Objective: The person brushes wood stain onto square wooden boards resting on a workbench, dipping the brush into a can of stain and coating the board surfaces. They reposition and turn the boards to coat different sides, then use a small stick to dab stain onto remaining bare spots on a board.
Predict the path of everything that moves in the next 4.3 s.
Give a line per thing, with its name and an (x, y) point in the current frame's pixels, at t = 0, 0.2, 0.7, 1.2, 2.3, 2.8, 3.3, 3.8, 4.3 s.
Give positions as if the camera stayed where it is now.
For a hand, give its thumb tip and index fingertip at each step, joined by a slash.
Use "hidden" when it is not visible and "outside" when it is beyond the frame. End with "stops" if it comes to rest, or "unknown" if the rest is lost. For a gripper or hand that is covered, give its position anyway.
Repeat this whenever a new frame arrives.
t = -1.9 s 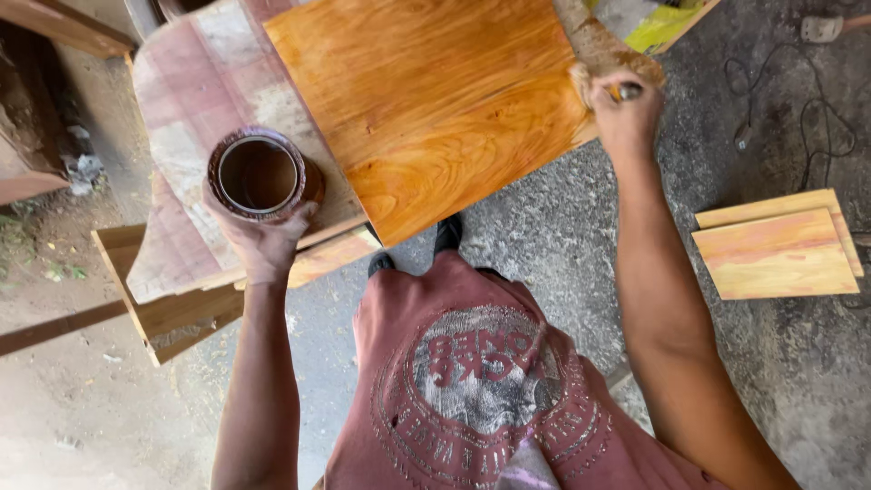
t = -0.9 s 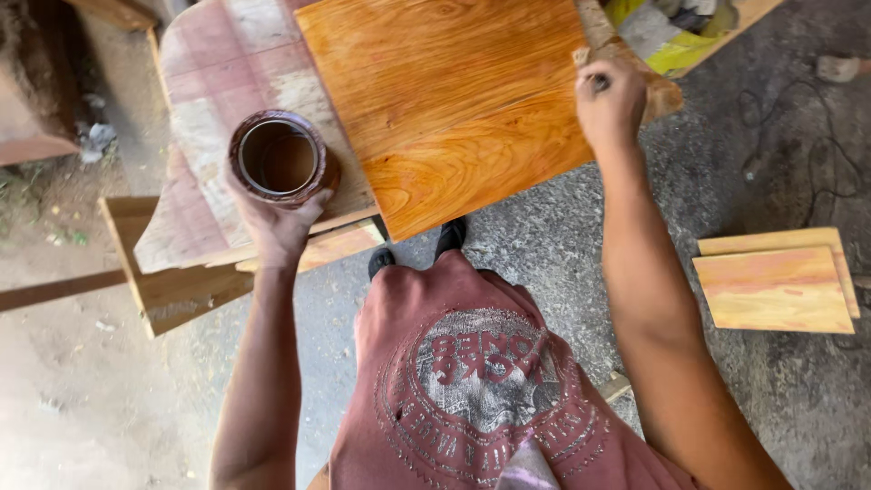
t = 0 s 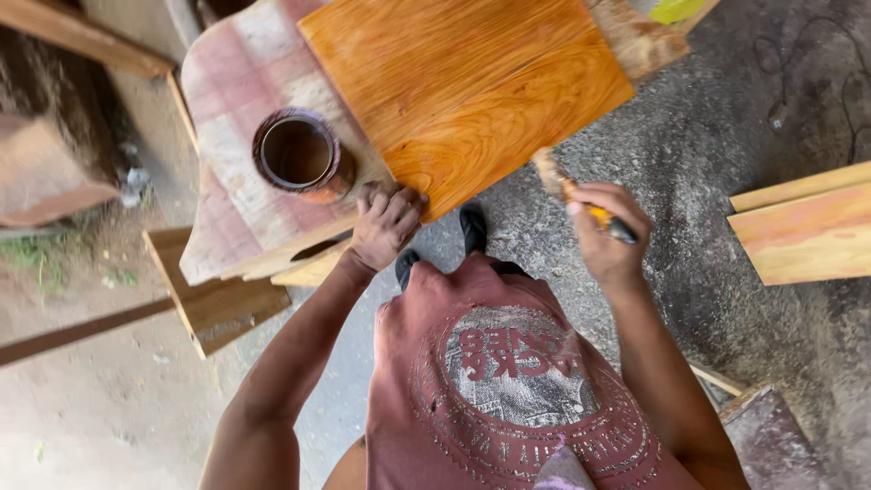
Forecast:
paintbrush with yellow and black handle: (582, 201) (660, 196) (730, 131) outside outside outside outside outside outside
square wooden board: (463, 84) (474, 71) outside outside outside (514, 9) outside outside outside
left hand: (420, 221)/(426, 197) (446, 215)/(460, 191) outside outside outside (469, 58)/(434, 51) (495, 71)/(463, 61) (488, 72)/(458, 64) (476, 72)/(443, 65)
right hand: (573, 205)/(576, 196) (650, 196)/(658, 186) (726, 134)/(746, 117) outside outside outside outside outside outside

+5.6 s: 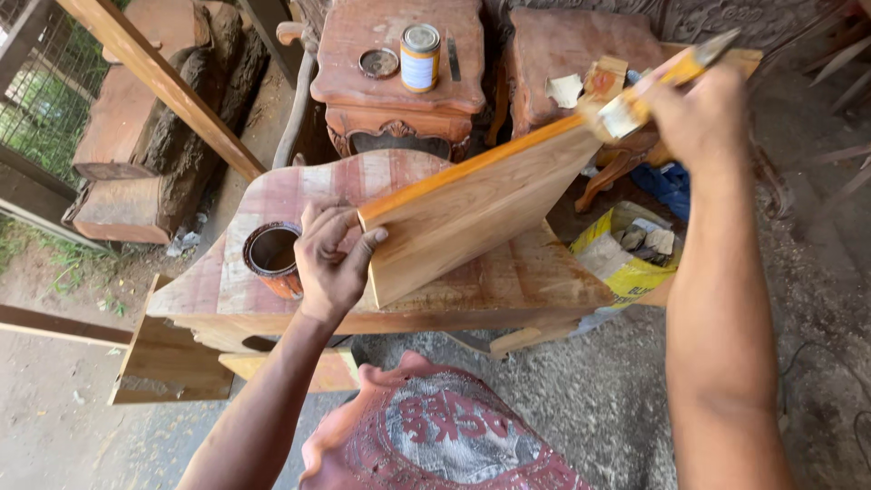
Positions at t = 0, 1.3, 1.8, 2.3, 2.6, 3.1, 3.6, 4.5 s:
paintbrush with yellow and black handle: (653, 88) (582, 176) (571, 197) (591, 256) (627, 388) (525, 392) (537, 420) (484, 307)
square wooden board: (483, 201) (465, 191) (465, 231) (468, 253) (472, 275) (454, 293) (457, 285) (442, 257)
left hand: (385, 232)/(366, 220) (373, 244)/(344, 217) (352, 222)/(343, 233) (433, 305)/(418, 250) (436, 324)/(432, 256) (440, 314)/(433, 248) (372, 351)/(379, 319) (317, 263)/(260, 243)
right hand: (665, 83)/(666, 79) (574, 168)/(573, 159) (557, 209)/(566, 216) (585, 258)/(590, 255) (640, 385)/(636, 386) (532, 399)/(539, 394) (535, 423)/(542, 418) (479, 307)/(485, 297)

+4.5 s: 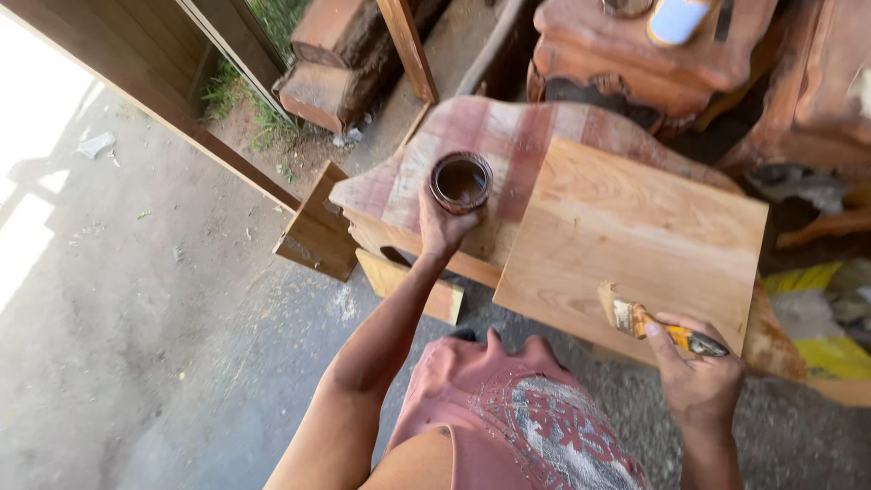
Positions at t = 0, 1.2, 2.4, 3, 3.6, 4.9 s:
open can of wood stain: (460, 184) (529, 241) (472, 225) (477, 223) (461, 224) (426, 255)
paintbrush with yellow and black handle: (656, 327) (564, 246) (702, 260) (656, 235) (578, 257) (565, 320)
left hand: (483, 207)/(438, 169) (533, 276)/(514, 206) (492, 262)/(451, 199) (495, 260)/(457, 201) (486, 256)/(436, 204) (450, 294)/(401, 241)
right hand: (651, 325)/(662, 316) (545, 243)/(556, 234) (669, 253)/(672, 253) (631, 231)/(636, 238) (583, 251)/(586, 244) (545, 314)/(551, 310)

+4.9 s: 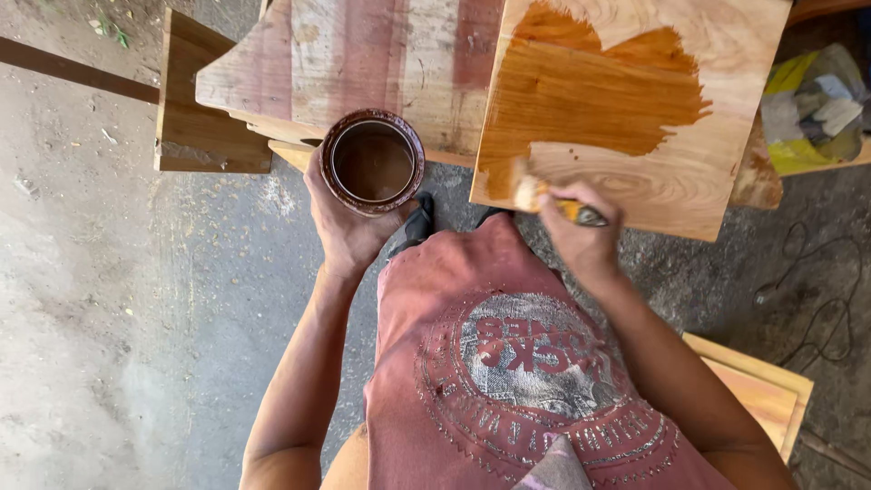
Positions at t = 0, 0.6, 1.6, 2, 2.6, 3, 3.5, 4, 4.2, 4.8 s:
open can of wood stain: (373, 163) (383, 158) (419, 140) (405, 150) (417, 159) (427, 155) (426, 152) (431, 132) (436, 132) (461, 131)
paintbrush with yellow and black handle: (555, 203) (520, 218) (656, 183) (537, 130) (542, 13) outside outside outside (664, 12) (703, 17)
left hand: (414, 201)/(329, 144) (418, 202)/(341, 135) (452, 191)/(382, 106) (440, 197)/(360, 121) (463, 194)/(380, 133) (466, 191)/(379, 133) (465, 186)/(376, 126) (468, 173)/(384, 104) (470, 173)/(394, 103) (490, 178)/(417, 102)
right hand: (530, 199)/(538, 194) (525, 216)/(533, 212) (635, 172)/(637, 174) (532, 131)/(535, 127) (529, 25)/(527, 23) outside outside outside outside/(659, 3) (677, 13)/(667, 23)

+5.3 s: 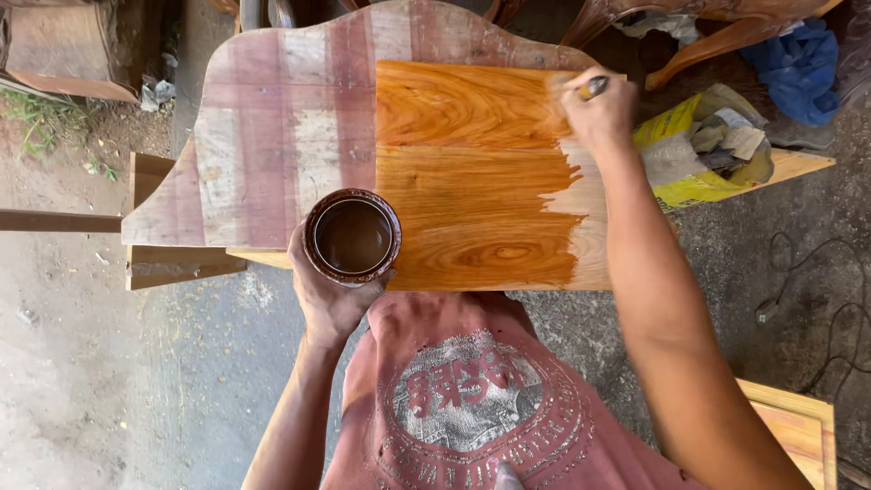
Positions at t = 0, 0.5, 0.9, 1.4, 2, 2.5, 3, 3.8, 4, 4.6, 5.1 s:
open can of wood stain: (351, 237) (357, 237) (362, 240) (359, 253) (363, 246) (311, 251) (283, 259) (320, 244) (329, 245) (342, 242) (338, 251)
paintbrush with yellow and black handle: (582, 88) (612, 133) (550, 123) (643, 154) (636, 194) (531, 237) (407, 249) (527, 307) (636, 300) (648, 259) (584, 260)
left hand: (389, 273)/(309, 222) (393, 271)/(313, 220) (397, 277)/(321, 221) (397, 285)/(315, 234) (395, 283)/(317, 226) (356, 280)/(273, 232) (325, 294)/(244, 242) (354, 285)/(286, 223) (363, 289)/(299, 220) (374, 283)/(309, 218) (375, 290)/(300, 232)
right hand: (596, 77)/(597, 80) (603, 124)/(601, 127) (537, 123)/(546, 135) (630, 164)/(625, 152) (596, 192)/(597, 197) (518, 228)/(523, 230) (415, 253)/(422, 254) (540, 305)/(545, 307) (602, 288)/(600, 295) (615, 257)/(616, 255) (588, 246)/(588, 239)

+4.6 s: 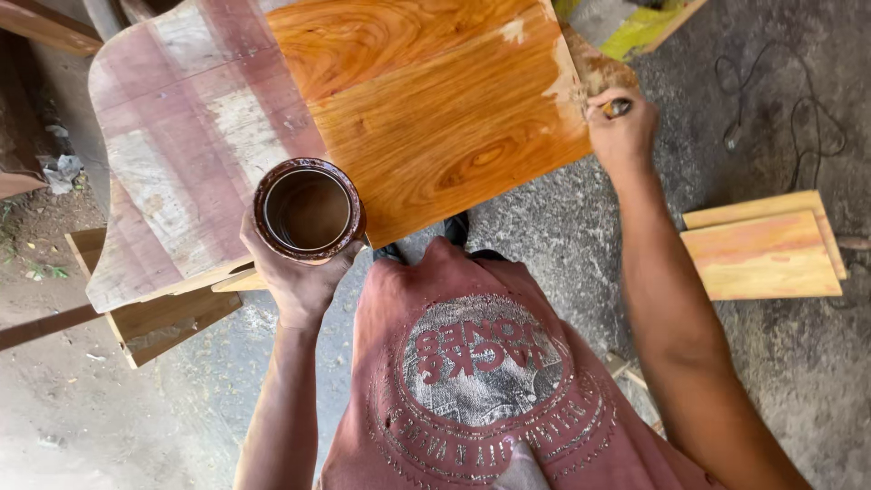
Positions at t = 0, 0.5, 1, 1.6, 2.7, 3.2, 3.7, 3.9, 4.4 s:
open can of wood stain: (308, 210) (307, 218) (386, 247) (448, 245) (439, 257) (322, 269) (252, 218) stops
paintbrush with yellow and black handle: (607, 108) (549, 134) outside (588, 100) outside (368, 36) (287, 20) (355, 16) (313, 37)
left hand: (358, 237)/(263, 198) (362, 243)/(260, 214) (437, 228)/(349, 247) (492, 218)/(421, 246) (480, 227)/(407, 259) (378, 253)/(282, 284) (312, 224)/(206, 226) (313, 217)/(209, 216) (314, 221)/(210, 216)
right hand: (576, 121)/(577, 118) (547, 119)/(544, 112) (504, 13)/(501, 12) (578, 89)/(578, 90) outside (348, 46)/(365, 47) (292, 12)/(299, 18) (329, 13)/(343, 22) (304, 38)/(314, 42)

